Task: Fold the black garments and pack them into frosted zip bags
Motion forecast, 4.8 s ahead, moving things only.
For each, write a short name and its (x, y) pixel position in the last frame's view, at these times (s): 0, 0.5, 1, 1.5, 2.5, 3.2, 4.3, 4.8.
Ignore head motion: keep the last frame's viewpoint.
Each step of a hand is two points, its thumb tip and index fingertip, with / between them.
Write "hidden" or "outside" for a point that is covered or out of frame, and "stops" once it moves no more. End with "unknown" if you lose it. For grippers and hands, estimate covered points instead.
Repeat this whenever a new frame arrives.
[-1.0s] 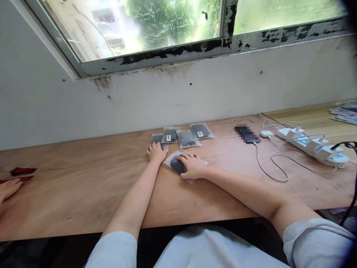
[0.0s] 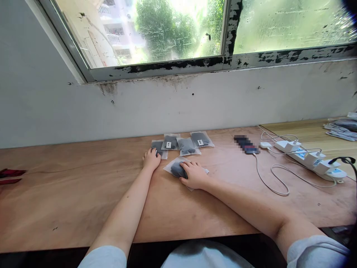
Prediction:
frosted zip bag with black garment: (183, 170) (182, 169) (213, 124) (211, 144) stops
left hand: (158, 154)/(156, 149) (158, 154)/(156, 149) (170, 154)/(171, 147) (181, 160)/(185, 154) (180, 160)/(184, 154) (180, 160)/(184, 154) (157, 151)/(153, 149) (161, 152)/(158, 147)
right hand: (181, 179)/(180, 165) (184, 173)/(182, 170) (212, 130)/(211, 129) (204, 146)/(206, 139) stops

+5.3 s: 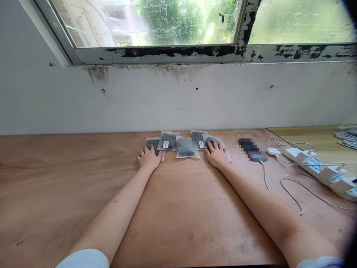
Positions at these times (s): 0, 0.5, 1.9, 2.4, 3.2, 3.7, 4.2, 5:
frosted zip bag with label: (153, 148) (153, 148) (192, 159) (195, 157) (186, 155) (183, 155) (182, 161) (187, 169)
black garment: hidden hidden hidden hidden hidden (183, 154) (184, 159) (190, 169)
left hand: (160, 152)/(151, 146) (159, 152)/(152, 146) (189, 176)/(188, 155) (187, 174)/(193, 160) (169, 158)/(176, 153) (168, 155)/(169, 150) (170, 156)/(168, 148) (176, 163)/(172, 148)
right hand: (205, 149)/(208, 142) (205, 149)/(207, 144) (200, 156)/(200, 155) (189, 175)/(186, 176) (202, 155)/(201, 156) (202, 157)/(199, 156) (202, 155)/(201, 154) (195, 154)/(200, 156)

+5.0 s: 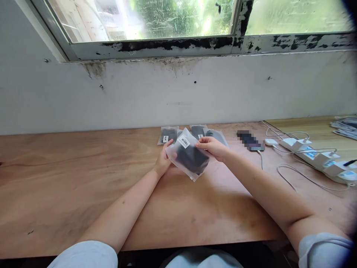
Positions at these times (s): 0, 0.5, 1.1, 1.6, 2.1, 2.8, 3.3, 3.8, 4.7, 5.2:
frosted zip bag with label: (188, 155) (215, 138) (234, 155) (232, 152) (237, 150) stops
black garment: (191, 159) (185, 148) (186, 152) (186, 152) (186, 153) (188, 159) (188, 163) (186, 160) (197, 166) (194, 167)
left hand: (177, 154)/(173, 141) (177, 154)/(174, 143) (171, 148)/(170, 145) (174, 148)/(172, 144) (180, 154)/(174, 141) (181, 155)/(181, 149) (183, 155)/(181, 151) (176, 149)/(178, 146) (190, 163)/(191, 153) (192, 160)/(190, 160)
right hand: (195, 144)/(200, 147) (220, 130)/(223, 132) (221, 140)/(224, 134) (221, 138)/(230, 134) (216, 137)/(215, 134) (200, 154)/(199, 154) (196, 167)/(195, 157) (194, 161)/(193, 144) (196, 151)/(195, 150) (194, 151)/(200, 154)

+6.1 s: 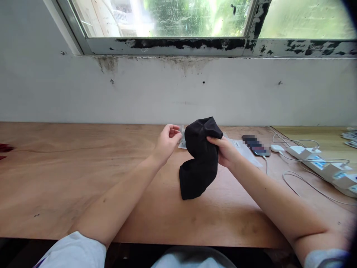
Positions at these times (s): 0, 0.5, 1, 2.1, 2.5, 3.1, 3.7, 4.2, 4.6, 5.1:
black garment: (202, 155) (187, 162) (186, 164) (194, 155) (207, 147) (199, 169) (197, 172) stops
left hand: (185, 135)/(184, 131) (192, 142)/(195, 137) (186, 137)/(186, 131) (180, 136)/(181, 132) (172, 133)/(177, 124) (181, 149)/(180, 138) (190, 189)/(193, 158) (189, 155)/(188, 147) (171, 146)/(174, 140) (173, 146)/(173, 139)
right hand: (207, 138)/(203, 134) (206, 135)/(197, 141) (202, 145)/(191, 143) (210, 144)/(208, 141) (233, 139)/(233, 136) (210, 153)/(207, 147) (198, 179)/(191, 152) (190, 163)/(190, 151) stops

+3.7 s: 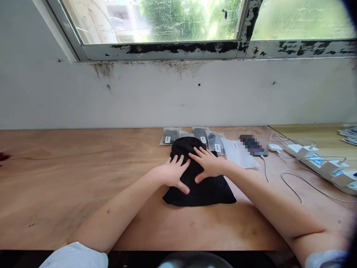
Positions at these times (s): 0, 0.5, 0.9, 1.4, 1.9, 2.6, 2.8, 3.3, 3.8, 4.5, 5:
frosted zip bag with label: (170, 136) (170, 136) (172, 134) (168, 135) (186, 137) (186, 145) (187, 146) (186, 146) (191, 145) (187, 143) (182, 149)
left hand: (189, 193)/(191, 161) (187, 157)/(186, 149) (169, 149)/(171, 143) (171, 149)/(171, 142) (175, 154)/(180, 141) (191, 164)/(195, 150) (192, 165)/(194, 150) (190, 163)/(196, 156) (184, 157)/(191, 152) (169, 146)/(175, 142) (170, 145)/(166, 141)
right hand: (196, 182)/(189, 154) (189, 166)/(188, 153) (188, 166)/(188, 153) (189, 166)/(188, 154) (191, 162)/(193, 144) (195, 157)/(192, 157) (195, 160)/(191, 158) (193, 162)/(189, 161) (198, 153)/(194, 153) (206, 147)/(202, 146) (196, 156)/(197, 155)

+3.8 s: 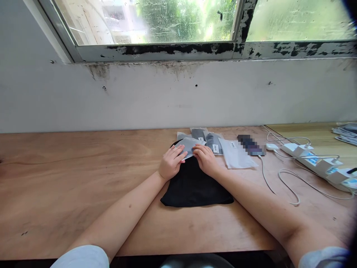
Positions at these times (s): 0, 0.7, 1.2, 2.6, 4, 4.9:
frosted zip bag with label: (189, 147) (185, 145) (181, 150) (191, 142) (234, 152) (241, 154)
black garment: hidden hidden (182, 150) (189, 149) (185, 156) (185, 161)
left hand: (182, 159)/(189, 153) (167, 148)/(173, 143) (168, 146)/(164, 143) (183, 158)/(181, 149) (169, 147)/(175, 149) (173, 151)/(171, 147)
right hand: (197, 154)/(192, 154) (205, 148)/(201, 147) (195, 157)/(195, 156) (204, 134)/(203, 137) (225, 137)/(230, 135) (220, 145)/(222, 139)

